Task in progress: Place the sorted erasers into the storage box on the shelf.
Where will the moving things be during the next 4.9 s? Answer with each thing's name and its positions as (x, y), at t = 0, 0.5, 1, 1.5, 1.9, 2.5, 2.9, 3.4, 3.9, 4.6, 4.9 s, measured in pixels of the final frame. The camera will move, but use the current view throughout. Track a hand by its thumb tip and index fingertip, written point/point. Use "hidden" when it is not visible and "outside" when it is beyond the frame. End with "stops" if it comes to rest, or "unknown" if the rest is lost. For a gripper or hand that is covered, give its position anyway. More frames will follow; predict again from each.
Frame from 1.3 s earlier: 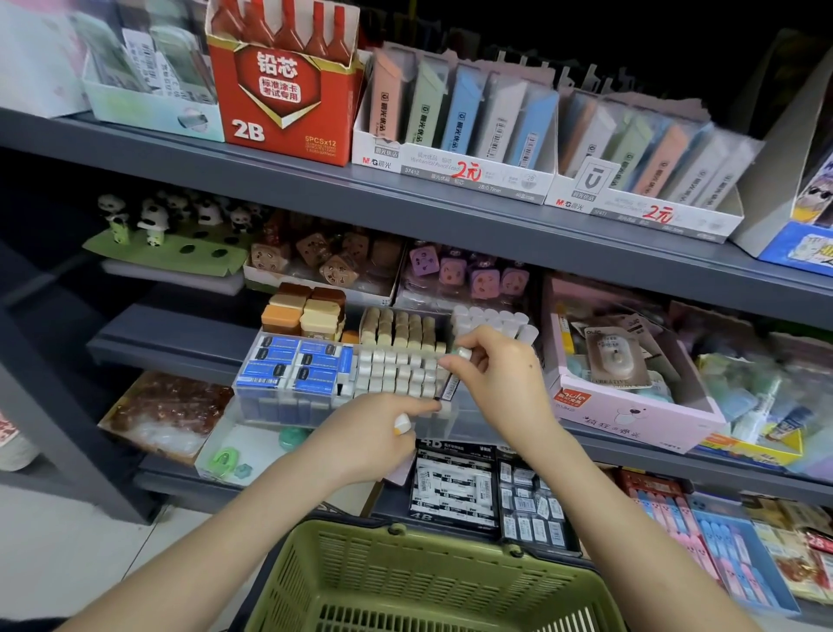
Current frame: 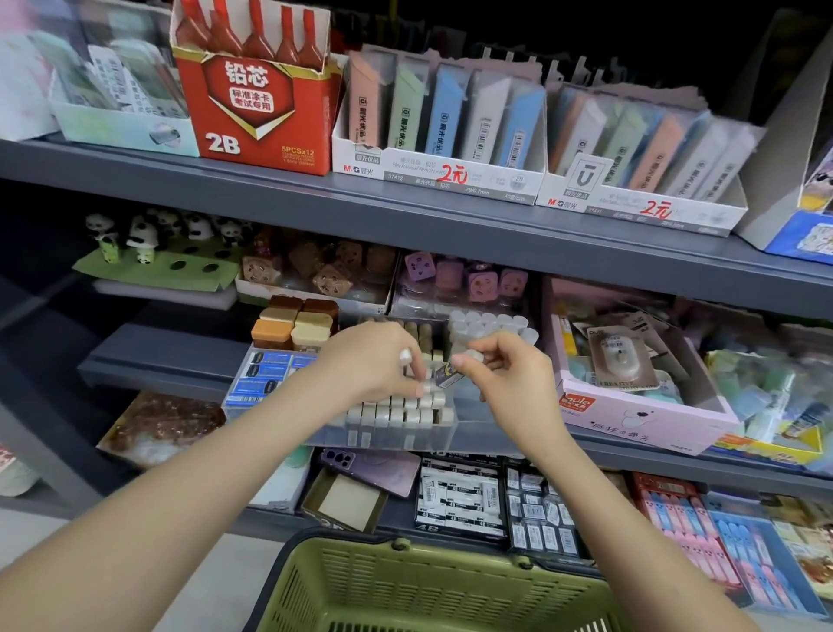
purple-sleeved white eraser: (450, 371) (450, 400) (449, 400) hidden hidden hidden hidden hidden hidden hidden hidden
purple-sleeved white eraser: (406, 358) (412, 358) (410, 378) (409, 378) (409, 377) (366, 371) (358, 407) (197, 349) (201, 350) (210, 352) (194, 353)
blue-sleeved white eraser: hidden hidden hidden hidden hidden (391, 398) (426, 385) (340, 357) (293, 367) hidden hidden
blue-sleeved white eraser: hidden hidden hidden hidden hidden (384, 375) (379, 378) (229, 341) (243, 342) (253, 366) (278, 359)
left hand: (429, 387)/(424, 375) (438, 397)/(430, 377) (435, 409)/(425, 399) (423, 412)/(421, 401) (432, 413)/(421, 404) (393, 401)/(425, 383) (388, 397)/(416, 393) (245, 347)/(241, 342) (253, 332)/(248, 340) (256, 355)/(259, 365) (198, 328)/(220, 335)
right hand: (451, 354)/(465, 353) (452, 367)/(459, 374) (454, 382)/(471, 390) (424, 376)/(431, 384) (431, 406)/(427, 410) (407, 402)/(395, 372) (431, 397)/(433, 376) (348, 353)/(347, 338) (293, 371)/(309, 367) (250, 370)/(243, 341) (263, 363)/(276, 345)

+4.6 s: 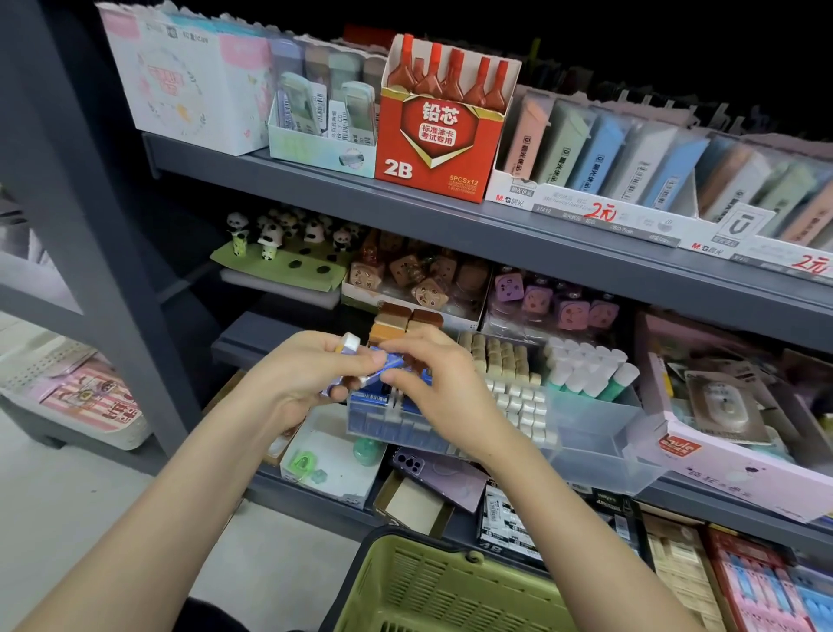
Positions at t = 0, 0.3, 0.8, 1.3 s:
purple-sleeved white eraser: (346, 349) (330, 347) (432, 398) (531, 388)
left hand: (387, 357)/(384, 366) (335, 326)/(353, 334) (454, 377)/(436, 375) (465, 388)/(462, 380)
right hand: (382, 370)/(374, 343) (384, 364)/(393, 349) (443, 385)/(434, 352) (537, 387)/(543, 383)

